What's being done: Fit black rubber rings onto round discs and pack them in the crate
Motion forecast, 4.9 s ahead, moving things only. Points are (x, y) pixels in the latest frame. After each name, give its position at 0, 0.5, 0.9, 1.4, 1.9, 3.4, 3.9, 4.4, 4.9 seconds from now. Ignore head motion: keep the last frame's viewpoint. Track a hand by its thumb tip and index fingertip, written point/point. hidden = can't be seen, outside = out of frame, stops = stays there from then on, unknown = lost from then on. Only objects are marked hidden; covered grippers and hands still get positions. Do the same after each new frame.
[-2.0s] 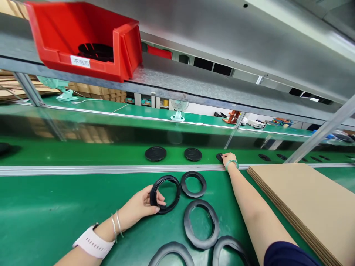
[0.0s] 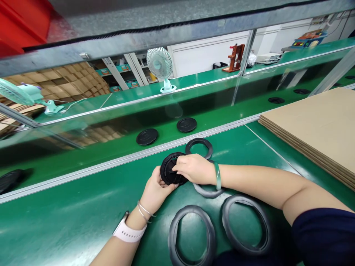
black rubber ring: (174, 170) (172, 168) (176, 170) (173, 174) (205, 113) (211, 115) stops
black round disc: (175, 170) (172, 168) (176, 171) (174, 174) (205, 112) (211, 115) stops
black rubber ring: (199, 149) (199, 149) (199, 149) (199, 149) (199, 149) (181, 176) (180, 173) (173, 166) (173, 166)
left hand: (179, 184)/(169, 170) (178, 181)/(167, 169) (182, 188)/(166, 166) (170, 176)/(167, 169) (172, 175)/(166, 161) (169, 171)/(171, 175) (166, 171)/(172, 170) (172, 178)/(175, 176) (173, 178)/(175, 176)
right hand: (177, 173)/(175, 171) (175, 168)/(169, 164) (177, 160)/(179, 157) (172, 180)/(172, 163) (211, 118)/(208, 110) (185, 157)/(179, 152) (185, 168)/(178, 158) (187, 168)/(181, 163) (188, 168)/(180, 163)

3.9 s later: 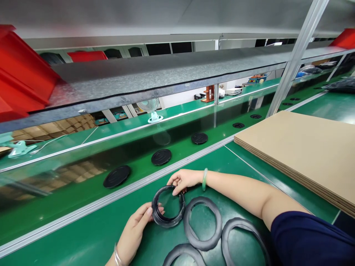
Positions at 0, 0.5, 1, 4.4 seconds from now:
black rubber ring: (168, 206) (160, 199) (160, 199) (156, 206)
left hand: (153, 207)/(160, 204) (160, 213)/(164, 211) (161, 213)/(164, 210) (158, 219)/(162, 216)
right hand: (173, 199)/(167, 189) (175, 199)/(169, 194) (176, 198)/(168, 194) (176, 162)/(177, 165)

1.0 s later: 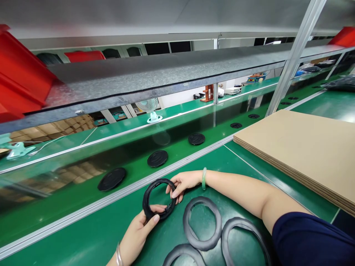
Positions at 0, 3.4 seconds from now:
black rubber ring: (160, 199) (155, 207)
right hand: (175, 199)/(168, 194) (175, 162)/(176, 165)

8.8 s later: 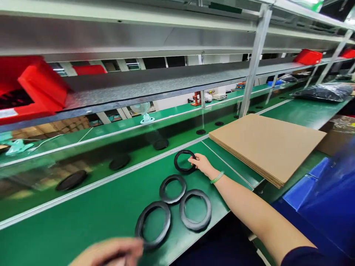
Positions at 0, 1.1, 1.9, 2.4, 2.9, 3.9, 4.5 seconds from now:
black rubber ring: (185, 161) (178, 161) (178, 161) (174, 168) (163, 165) (165, 169) (165, 169)
black round disc: (201, 132) (199, 133) (169, 158) (166, 160) (181, 155) (163, 160) (163, 160)
left hand: (138, 228)/(144, 215) (166, 166)/(169, 165) (162, 165)/(163, 164) (162, 167)/(163, 168) (161, 168)/(158, 167) (166, 172)/(162, 165) (166, 172)/(162, 165)
right hand: (189, 160)/(191, 160) (198, 133)/(196, 133) (167, 161)/(170, 161) (165, 157)/(168, 158) (180, 157)/(179, 154) (162, 164)/(164, 163) (162, 165)/(163, 164)

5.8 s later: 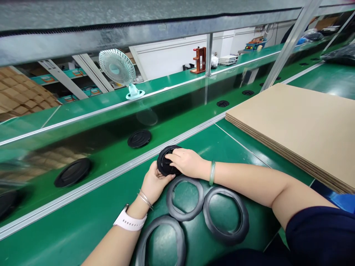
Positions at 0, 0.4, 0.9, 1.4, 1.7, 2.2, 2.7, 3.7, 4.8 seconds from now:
black rubber ring: (170, 161) (169, 160) (169, 163) (165, 167) (162, 168) (174, 116) (168, 119) stops
black round disc: (170, 161) (169, 160) (168, 163) (163, 167) (160, 170) (173, 115) (168, 119) stops
black rubber ring: (185, 197) (185, 197) (185, 197) (185, 197) (185, 197) (189, 191) (163, 160) (160, 154) (167, 163)
black round disc: (222, 103) (222, 103) (222, 103) (222, 103) (222, 103) (222, 103) (214, 108) (203, 113) (178, 140)
left hand: (176, 175)/(167, 163) (176, 175)/(165, 162) (176, 177)/(164, 158) (166, 164)/(163, 160) (166, 163)/(162, 157) (193, 206)/(194, 206) (155, 163)/(159, 161) (159, 161)/(162, 154) (158, 162)/(167, 166)
right hand: (171, 164)/(167, 160) (170, 161)/(165, 155) (173, 153)/(175, 151) (169, 168)/(169, 154) (170, 166)/(170, 154) (176, 128)/(175, 121) unknown

